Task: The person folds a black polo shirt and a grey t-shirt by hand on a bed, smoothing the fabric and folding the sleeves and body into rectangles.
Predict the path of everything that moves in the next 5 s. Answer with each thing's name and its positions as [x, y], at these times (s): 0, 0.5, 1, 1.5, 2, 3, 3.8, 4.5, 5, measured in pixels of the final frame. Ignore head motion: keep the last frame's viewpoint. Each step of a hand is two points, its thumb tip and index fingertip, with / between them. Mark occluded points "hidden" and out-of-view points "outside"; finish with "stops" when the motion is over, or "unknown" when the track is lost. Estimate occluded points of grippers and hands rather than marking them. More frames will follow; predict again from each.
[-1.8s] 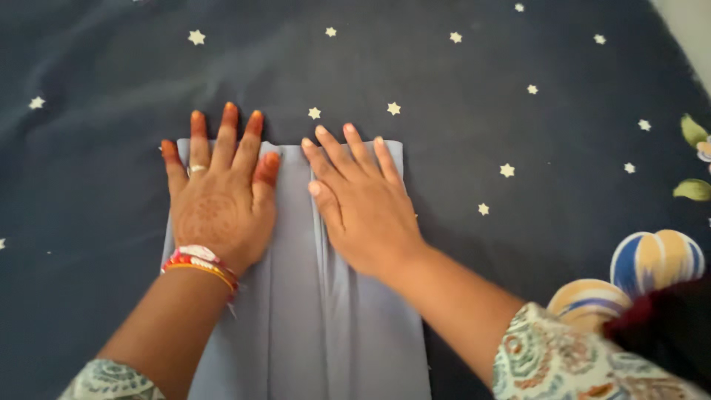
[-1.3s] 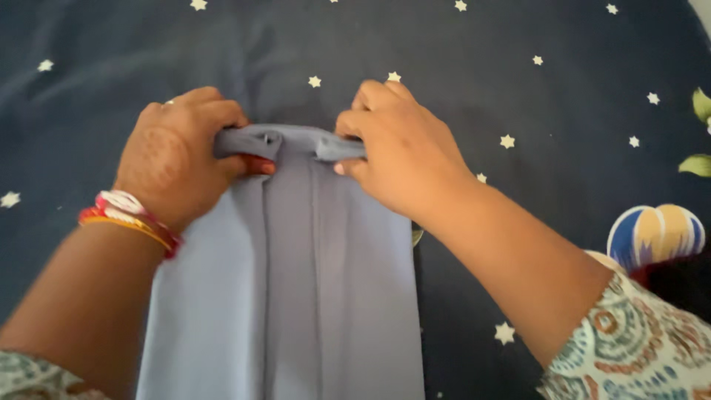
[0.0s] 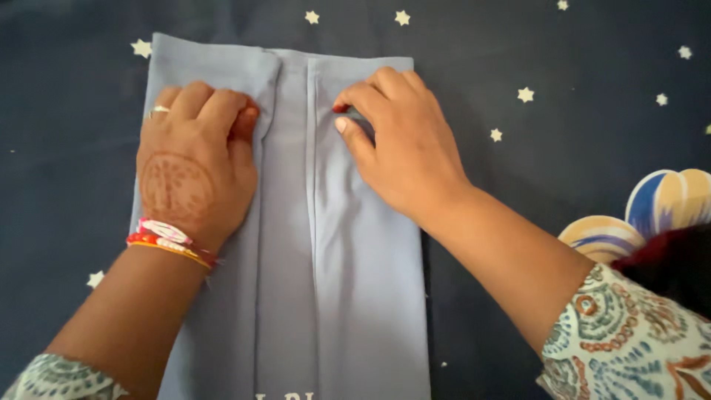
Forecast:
grey t-shirt: [291, 267] [282, 285] [296, 306] [294, 305] [295, 291] [289, 261] [307, 350] [305, 393] [309, 365]
left hand: [252, 111]/[250, 110] [249, 162]/[225, 49] [236, 154]/[255, 138] [214, 190]/[267, 135] [237, 219]/[269, 144] [235, 145]/[214, 102] [199, 324]/[221, 310] outside outside
right hand: [338, 125]/[341, 108] [322, 158]/[317, 66] [338, 183]/[334, 160] [348, 211]/[318, 170] [368, 227]/[346, 199] [362, 161]/[366, 110] [397, 347]/[392, 330] outside/[402, 374] outside

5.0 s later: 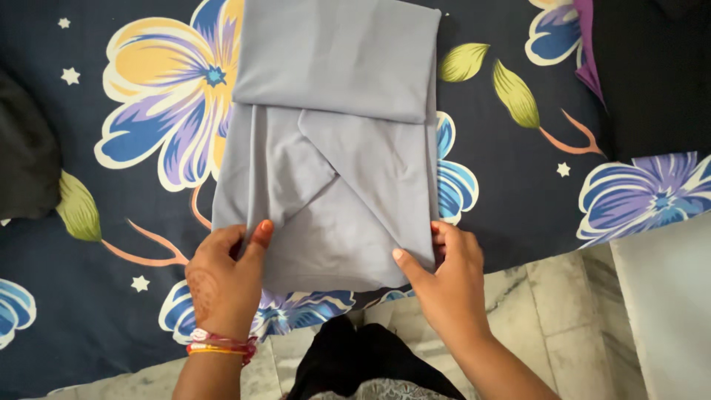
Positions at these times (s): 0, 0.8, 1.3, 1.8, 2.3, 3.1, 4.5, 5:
grey t-shirt: [331, 144] [332, 142] [331, 149] [335, 147] [340, 151] [344, 157] [359, 168] [356, 173]
left hand: [271, 227]/[251, 238] [259, 258]/[249, 241] [271, 211]/[249, 206] [283, 186]/[279, 190] [283, 172]/[296, 171] [331, 201]/[305, 150] [297, 232]/[329, 216] [299, 260]/[314, 244]
right hand: [397, 254]/[431, 223] [407, 254]/[411, 249] [415, 213]/[413, 203] [406, 196]/[400, 184] [399, 194]/[386, 185] [392, 207]/[406, 154] [440, 239]/[409, 209] [428, 261]/[400, 233]

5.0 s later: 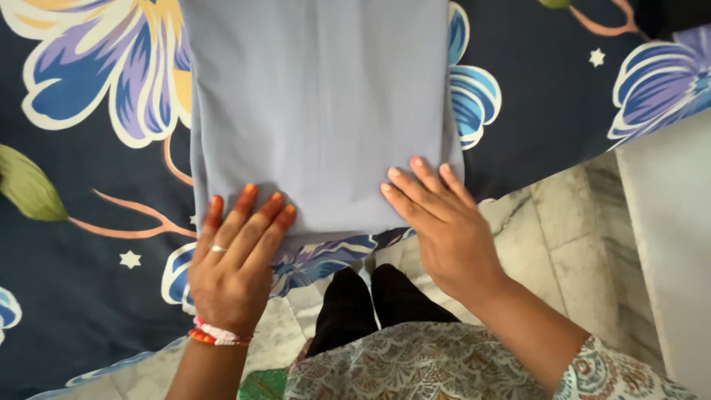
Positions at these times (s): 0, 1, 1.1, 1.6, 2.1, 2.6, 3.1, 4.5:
grey t-shirt: [324, 117] [313, 117] [322, 123] hidden hidden hidden hidden [450, 28]
left hand: [268, 227]/[284, 208] [175, 241]/[214, 201] [158, 244]/[192, 199] unknown
right hand: [418, 213]/[384, 184] [463, 225]/[439, 197] [501, 211]/[483, 178] unknown

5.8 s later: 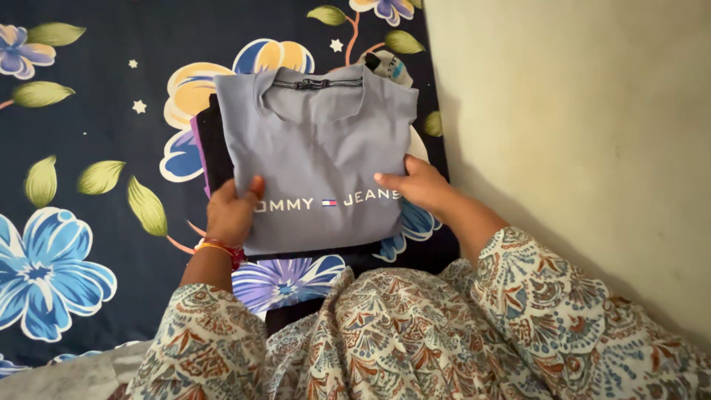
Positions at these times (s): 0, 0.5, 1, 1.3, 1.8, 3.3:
grey t-shirt: [318, 163] [320, 160] [316, 171] [317, 170] [335, 172] [335, 172]
left hand: [265, 182]/[258, 186] [254, 176]/[246, 183] [243, 151]/[236, 156] [245, 144]/[234, 145] [341, 187]/[325, 145] [400, 88]/[358, 37]
right hand: [374, 176]/[378, 162] [377, 156]/[383, 142] [381, 131]/[383, 110] [381, 124]/[385, 110] [349, 182]/[343, 138] [413, 98]/[405, 35]

